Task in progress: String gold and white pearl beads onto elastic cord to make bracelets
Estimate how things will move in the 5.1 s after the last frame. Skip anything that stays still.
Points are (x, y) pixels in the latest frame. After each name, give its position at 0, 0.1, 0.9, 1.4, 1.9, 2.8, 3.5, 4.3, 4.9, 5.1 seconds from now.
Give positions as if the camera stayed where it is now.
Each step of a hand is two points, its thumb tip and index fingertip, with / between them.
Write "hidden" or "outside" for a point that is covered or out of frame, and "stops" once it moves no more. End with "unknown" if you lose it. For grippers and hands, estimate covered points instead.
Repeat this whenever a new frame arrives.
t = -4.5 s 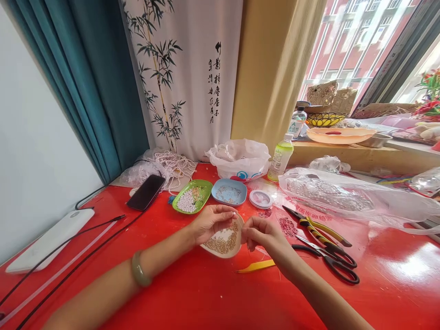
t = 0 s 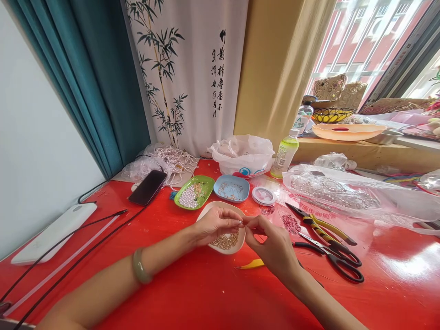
right hand: (249, 229)/(250, 234) (249, 229)/(250, 234) (250, 230)/(250, 234) (250, 230)/(249, 233) (249, 230)/(248, 234) (247, 228)/(245, 232) (246, 228)/(245, 232) (247, 227)/(246, 229) (245, 221)/(242, 225) (244, 222)/(242, 226)

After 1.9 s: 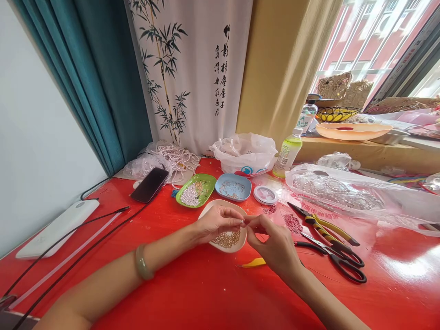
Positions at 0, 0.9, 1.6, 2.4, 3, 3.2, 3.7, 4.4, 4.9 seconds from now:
right hand: (251, 229)/(250, 233) (249, 227)/(247, 231) (248, 226)/(248, 231) (249, 225)/(248, 228) (247, 220)/(244, 223) (247, 221)/(244, 225) stops

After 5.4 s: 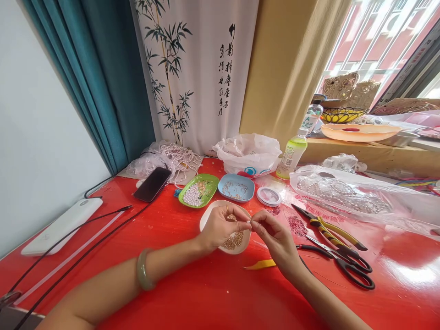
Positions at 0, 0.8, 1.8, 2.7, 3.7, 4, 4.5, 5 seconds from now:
left hand: (253, 226)/(247, 222) (254, 228)/(245, 223) (249, 218)/(246, 222) (199, 171)/(196, 171) (254, 227)/(257, 222) (253, 224)/(252, 222) stops
right hand: (253, 223)/(253, 228) (249, 225)/(248, 230) (250, 223)/(248, 229) (255, 225)/(257, 230) (253, 223)/(255, 233) (253, 222)/(254, 234) (253, 226)/(255, 237) (256, 229)/(260, 236)

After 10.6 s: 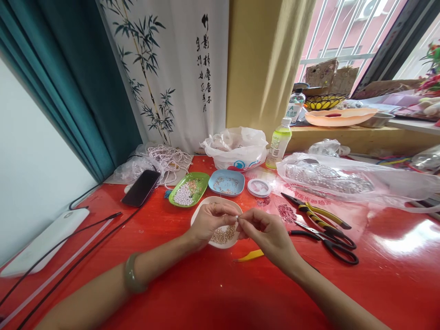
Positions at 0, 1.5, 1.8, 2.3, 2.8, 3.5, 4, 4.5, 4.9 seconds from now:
elastic cord with gold and pearl beads: (237, 221) (234, 216) (236, 219) (237, 223) (243, 238) (254, 258) (250, 269) (260, 301) (261, 318)
left hand: (238, 220)/(237, 215) (234, 211)/(238, 212) (235, 213)/(236, 214) (237, 215)/(238, 223) (246, 231)/(245, 234) (251, 262)/(253, 254) (250, 273)/(255, 270) (245, 224)/(245, 214) (243, 216)/(241, 219)
right hand: (239, 221)/(236, 225) (237, 218)/(233, 223) (238, 218)/(235, 226) (237, 221)/(237, 230) (251, 202)/(243, 204) (290, 180)/(287, 180) (293, 178)/(291, 179) (257, 202)/(260, 202) (244, 207)/(241, 206)

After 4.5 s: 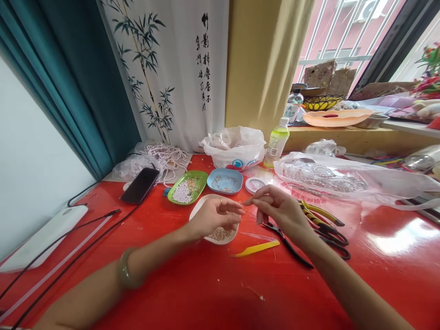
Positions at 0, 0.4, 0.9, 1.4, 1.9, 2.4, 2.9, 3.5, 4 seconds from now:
elastic cord with gold and pearl beads: (254, 291) (255, 307) (250, 307) (236, 307) (236, 307) (236, 305) (235, 309) stops
left hand: (242, 219)/(242, 210) (240, 212)/(238, 215) (235, 205)/(234, 207) (232, 205)/(231, 207) (223, 209)/(224, 212) (221, 219)/(222, 219) (231, 207)/(230, 211) stops
right hand: (253, 198)/(257, 199) (241, 203)/(238, 202) (235, 210)/(231, 214) (238, 213)/(234, 211) (241, 210)/(240, 216) (239, 211)/(238, 216) (238, 219)/(237, 224) stops

